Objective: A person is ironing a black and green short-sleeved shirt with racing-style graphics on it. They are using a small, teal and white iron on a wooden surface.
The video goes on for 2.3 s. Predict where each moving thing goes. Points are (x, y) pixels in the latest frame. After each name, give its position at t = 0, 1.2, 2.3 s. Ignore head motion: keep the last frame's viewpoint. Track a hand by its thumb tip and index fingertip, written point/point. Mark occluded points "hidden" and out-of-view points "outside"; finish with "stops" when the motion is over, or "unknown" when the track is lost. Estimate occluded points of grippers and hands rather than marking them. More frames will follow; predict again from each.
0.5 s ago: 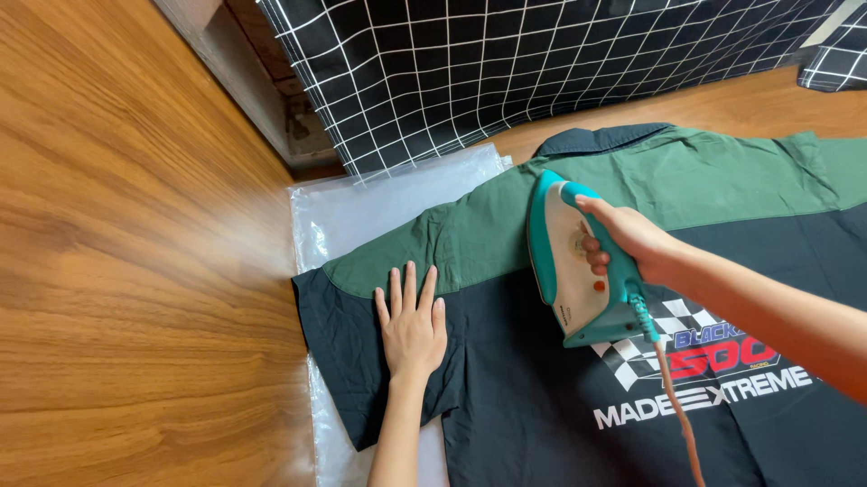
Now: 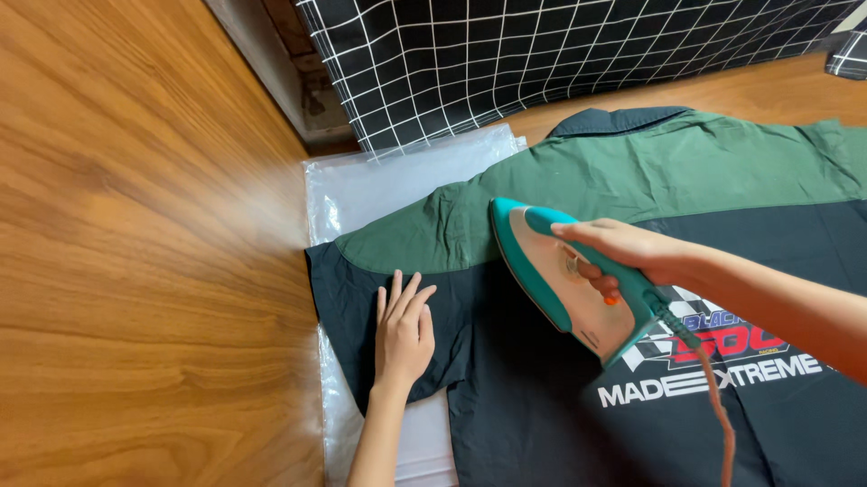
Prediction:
teal and white iron: (572, 281) (596, 462) (652, 415)
left hand: (426, 307)/(436, 287) (422, 321)/(428, 289) (539, 360)/(518, 317)
right hand: (554, 233)/(569, 257) outside/(622, 477) (617, 370)/(647, 404)

